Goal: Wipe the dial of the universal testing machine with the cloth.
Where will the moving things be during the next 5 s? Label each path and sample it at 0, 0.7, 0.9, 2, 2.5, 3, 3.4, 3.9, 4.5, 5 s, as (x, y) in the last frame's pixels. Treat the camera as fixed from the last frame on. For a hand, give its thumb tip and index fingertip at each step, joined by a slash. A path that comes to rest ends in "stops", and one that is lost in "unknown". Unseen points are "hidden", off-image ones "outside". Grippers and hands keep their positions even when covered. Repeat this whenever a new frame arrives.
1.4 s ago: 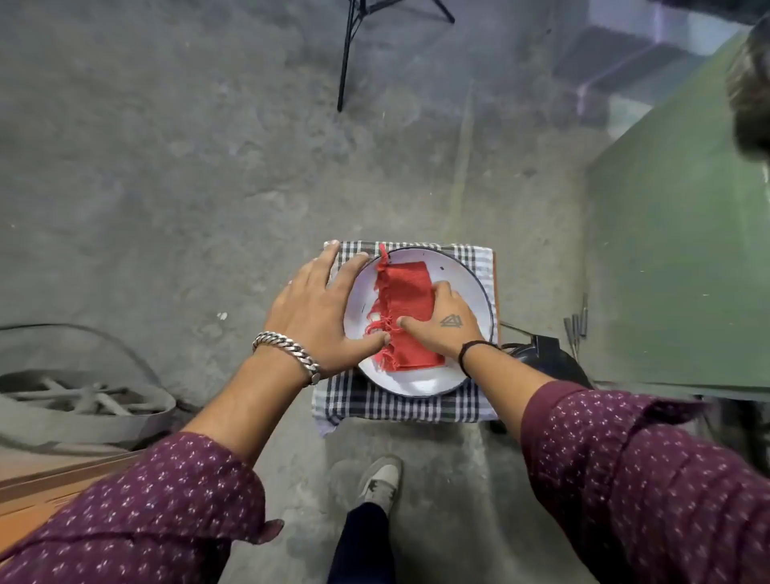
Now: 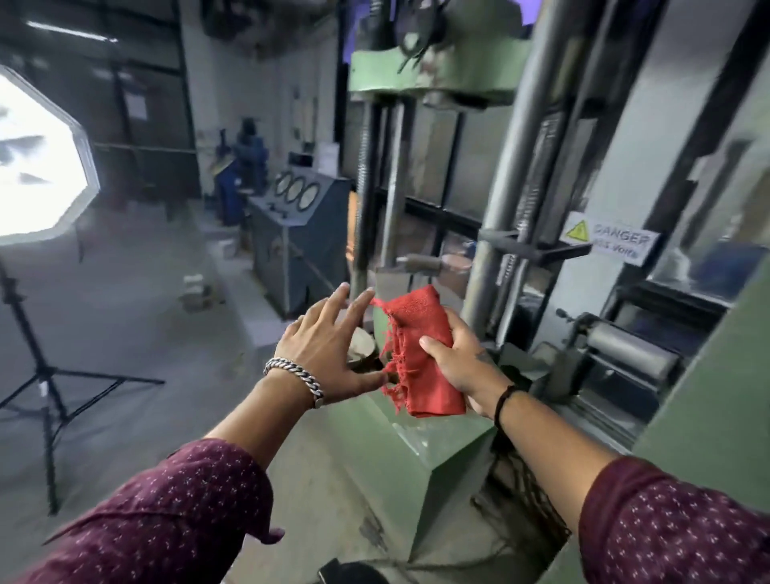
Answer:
red cloth: (420, 352) outside outside outside outside outside outside outside outside outside
left hand: (397, 376)/(373, 283) outside outside outside outside outside outside outside outside outside
right hand: (420, 337)/(420, 309) outside outside outside outside outside outside outside outside outside

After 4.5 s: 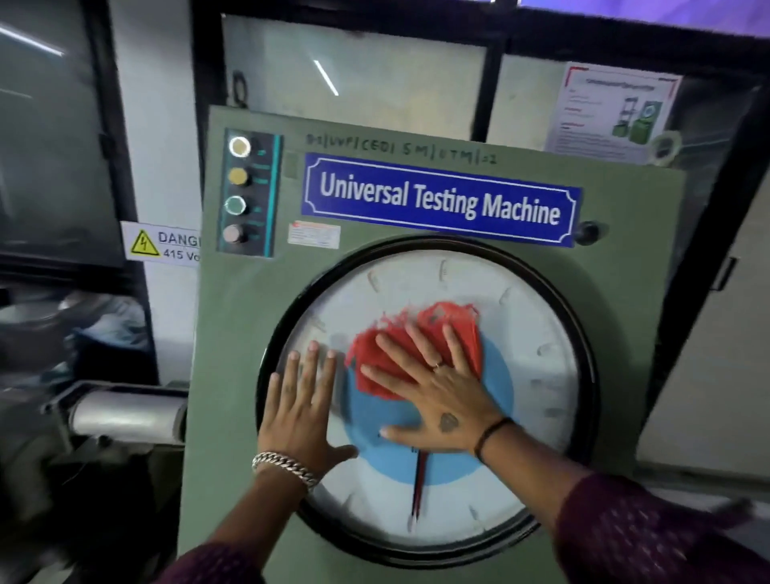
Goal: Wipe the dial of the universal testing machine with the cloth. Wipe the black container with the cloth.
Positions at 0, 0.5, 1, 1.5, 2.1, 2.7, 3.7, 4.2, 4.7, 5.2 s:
red cloth: (417, 349) (422, 370) (460, 356) (440, 300) (262, 325) outside hidden hidden hidden outside
left hand: (363, 467)/(324, 357) (361, 469)/(317, 366) (353, 473)/(315, 365) (324, 444)/(318, 348) (95, 493)/(74, 317) unknown
right hand: (393, 422)/(381, 357) (393, 437)/(382, 374) (428, 400)/(426, 340) (456, 335)/(424, 297) (288, 347)/(234, 297) outside unknown

